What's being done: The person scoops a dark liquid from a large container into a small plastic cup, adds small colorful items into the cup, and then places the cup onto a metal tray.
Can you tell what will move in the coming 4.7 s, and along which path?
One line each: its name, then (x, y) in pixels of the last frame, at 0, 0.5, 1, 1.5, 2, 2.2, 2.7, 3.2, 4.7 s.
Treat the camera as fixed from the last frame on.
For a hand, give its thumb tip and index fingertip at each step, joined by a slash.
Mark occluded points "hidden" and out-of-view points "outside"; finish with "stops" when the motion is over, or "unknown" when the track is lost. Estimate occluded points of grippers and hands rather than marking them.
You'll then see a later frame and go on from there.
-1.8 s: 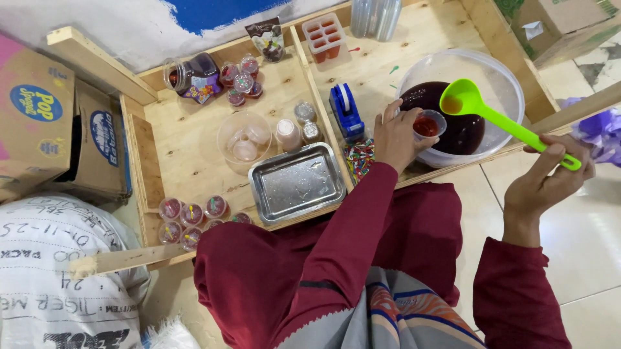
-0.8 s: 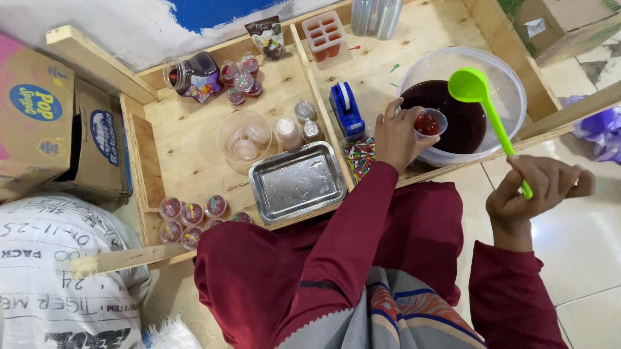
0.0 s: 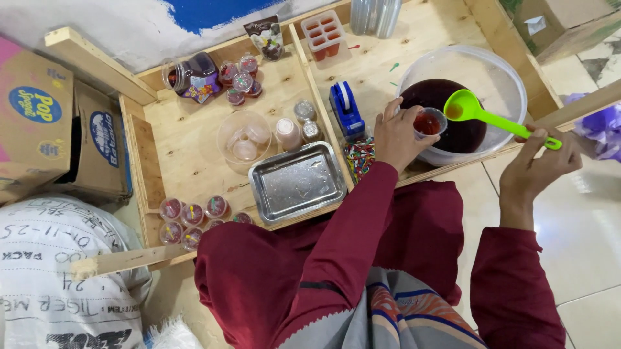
green plastic ladle: (491, 119) (499, 115) (484, 121) (479, 122) (493, 120) (503, 117) (472, 132) (485, 125) (329, 182)
small clear plastic cup: (430, 123) (429, 123) (429, 123) (428, 123) (429, 124) (429, 123) (428, 124) (427, 113) (313, 180)
left hand: (438, 137)/(421, 111) (437, 138)/(421, 111) (437, 138)/(421, 111) (438, 138)/(423, 112) (438, 138)/(422, 112) (438, 139)/(421, 112) (439, 140)/(422, 113) (441, 129)/(422, 101) (310, 191)/(295, 171)
right hand: (548, 132)/(529, 122) (565, 160)/(543, 152) (513, 188)/(507, 178) (504, 136)/(494, 137) (545, 136)/(526, 128) (563, 139)/(543, 133) (508, 175)/(495, 170) (541, 181)/(528, 169) (335, 219)/(337, 200)

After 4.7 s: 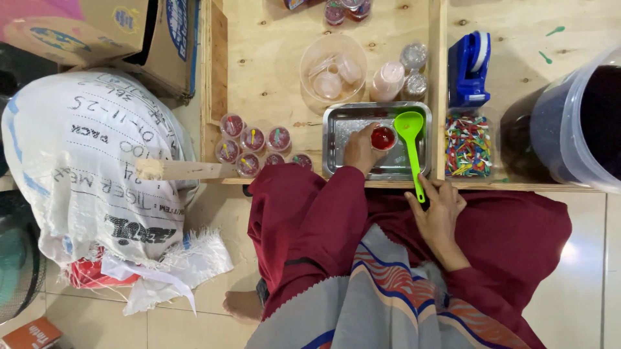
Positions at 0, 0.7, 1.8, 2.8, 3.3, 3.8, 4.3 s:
small clear cup lid: hidden hidden (329, 63) (372, 114) (383, 139) stops
left hand: (385, 154)/(376, 127) (337, 114)/(339, 98) (279, 80)/(281, 71) (361, 114)/(358, 107) (373, 130)/(368, 123) (373, 139)/(371, 132) (374, 139)/(373, 134)
right hand: (408, 196)/(419, 177) (406, 135)/(405, 120) (327, 60)/(325, 55) (372, 128)/(378, 90) (384, 154)/(390, 120) (383, 155)/(385, 123) (381, 154)/(380, 124)

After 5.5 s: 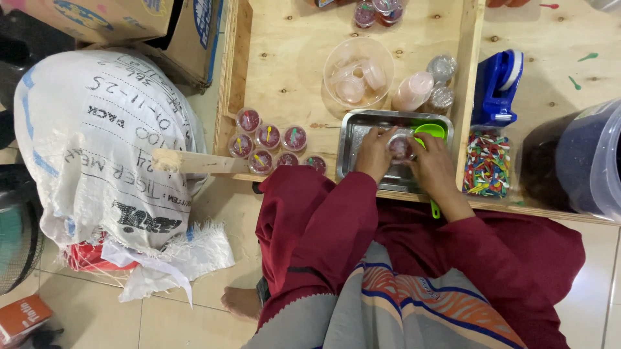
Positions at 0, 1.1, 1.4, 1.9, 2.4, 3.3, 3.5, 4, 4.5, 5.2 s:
left hand: (394, 150)/(396, 129) (398, 148)/(403, 136) (401, 149)/(409, 136) (395, 155)/(399, 135) (396, 144)/(401, 140) (392, 165)/(391, 139) (390, 155)/(391, 140) (390, 147)/(395, 141) (389, 158)/(400, 144) (392, 166)/(394, 161)
right hand: (407, 163)/(407, 138) (405, 166)/(398, 158) (411, 165)/(409, 144) (413, 162)/(407, 136) (408, 158)/(413, 143) (409, 166)/(402, 137) (409, 163)/(403, 137) (404, 161)/(410, 145) (407, 170)/(409, 147) (408, 168)/(403, 164)

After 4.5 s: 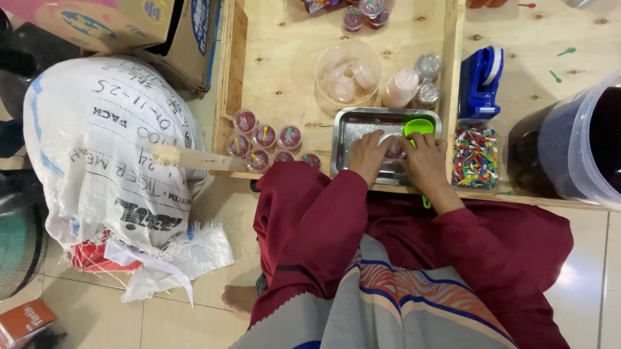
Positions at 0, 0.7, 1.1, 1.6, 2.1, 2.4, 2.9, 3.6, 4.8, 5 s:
tiny teal plastic spoon: hidden hidden hidden hidden hidden hidden (478, 149) (477, 143) (462, 145) (463, 145)
left hand: (382, 153)/(391, 138) (385, 160)/(387, 156) (384, 156)/(389, 149) (440, 156)/(440, 153) (469, 149)/(471, 147) (467, 153)/(471, 148) (465, 158)/(473, 143) (479, 147)/(475, 142) (470, 150)/(467, 147) (472, 150)/(466, 148)
right hand: (400, 163)/(400, 140) (400, 160)/(395, 157) (401, 158)/(396, 152) (479, 160)/(483, 154) (470, 173)/(479, 168) (470, 172)/(476, 172) (479, 158)/(479, 148) (484, 146)/(484, 143) (484, 99)/(489, 102) (492, 94)/(491, 99)

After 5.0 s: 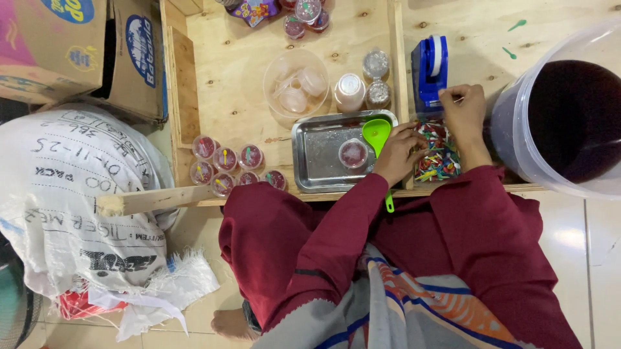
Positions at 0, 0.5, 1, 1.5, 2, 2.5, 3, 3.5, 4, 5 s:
tiny teal plastic spoon: (421, 146) (422, 144) (421, 148) hidden hidden hidden hidden (360, 148) (356, 143) (352, 148)
strip of clear tape: (444, 98) (430, 124) (426, 132) (383, 138) (360, 150) (358, 151) (361, 152) (362, 149) (358, 142) (357, 144)
left hand: (430, 151)/(425, 148) (428, 153)/(425, 150) (421, 154)/(418, 151) (352, 150)/(347, 149) (351, 147)/(350, 140) (350, 148)/(347, 140) (350, 148)/(351, 142) (360, 153)/(358, 151) (354, 145)/(352, 143) (346, 149)/(349, 141)
right hand: (443, 88)/(443, 93) (439, 107)/(436, 109) (434, 115)/(433, 117) (387, 139)/(388, 136) (369, 161)/(364, 159) (365, 171)/(365, 168) (370, 155)/(365, 150) (366, 153)/(365, 143) (361, 141)/(364, 131) (363, 145)/(366, 144)

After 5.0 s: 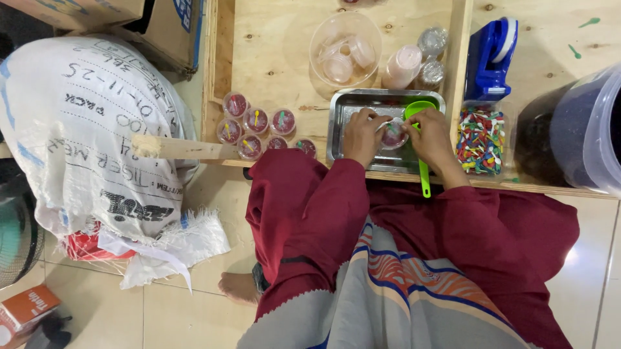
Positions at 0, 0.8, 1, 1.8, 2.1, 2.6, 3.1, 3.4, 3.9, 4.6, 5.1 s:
left hand: (385, 128)/(390, 121) (385, 131)/(389, 129) (384, 131)/(387, 132) (388, 128)/(391, 129) (388, 131)/(390, 131) (388, 133)/(390, 128) (385, 129)/(385, 116) (390, 130)/(388, 118) (394, 138)/(389, 119) (395, 138)/(389, 121) (390, 135)/(387, 120)
right hand: (403, 126)/(406, 126) (414, 128)/(417, 128) (415, 127)/(417, 128) (397, 154)/(403, 149) (394, 161)/(400, 155) (407, 143)/(409, 142) (401, 131)/(407, 131) (398, 129)/(404, 128) (397, 131)/(403, 129) (397, 132)/(402, 120) (402, 122)/(401, 117)

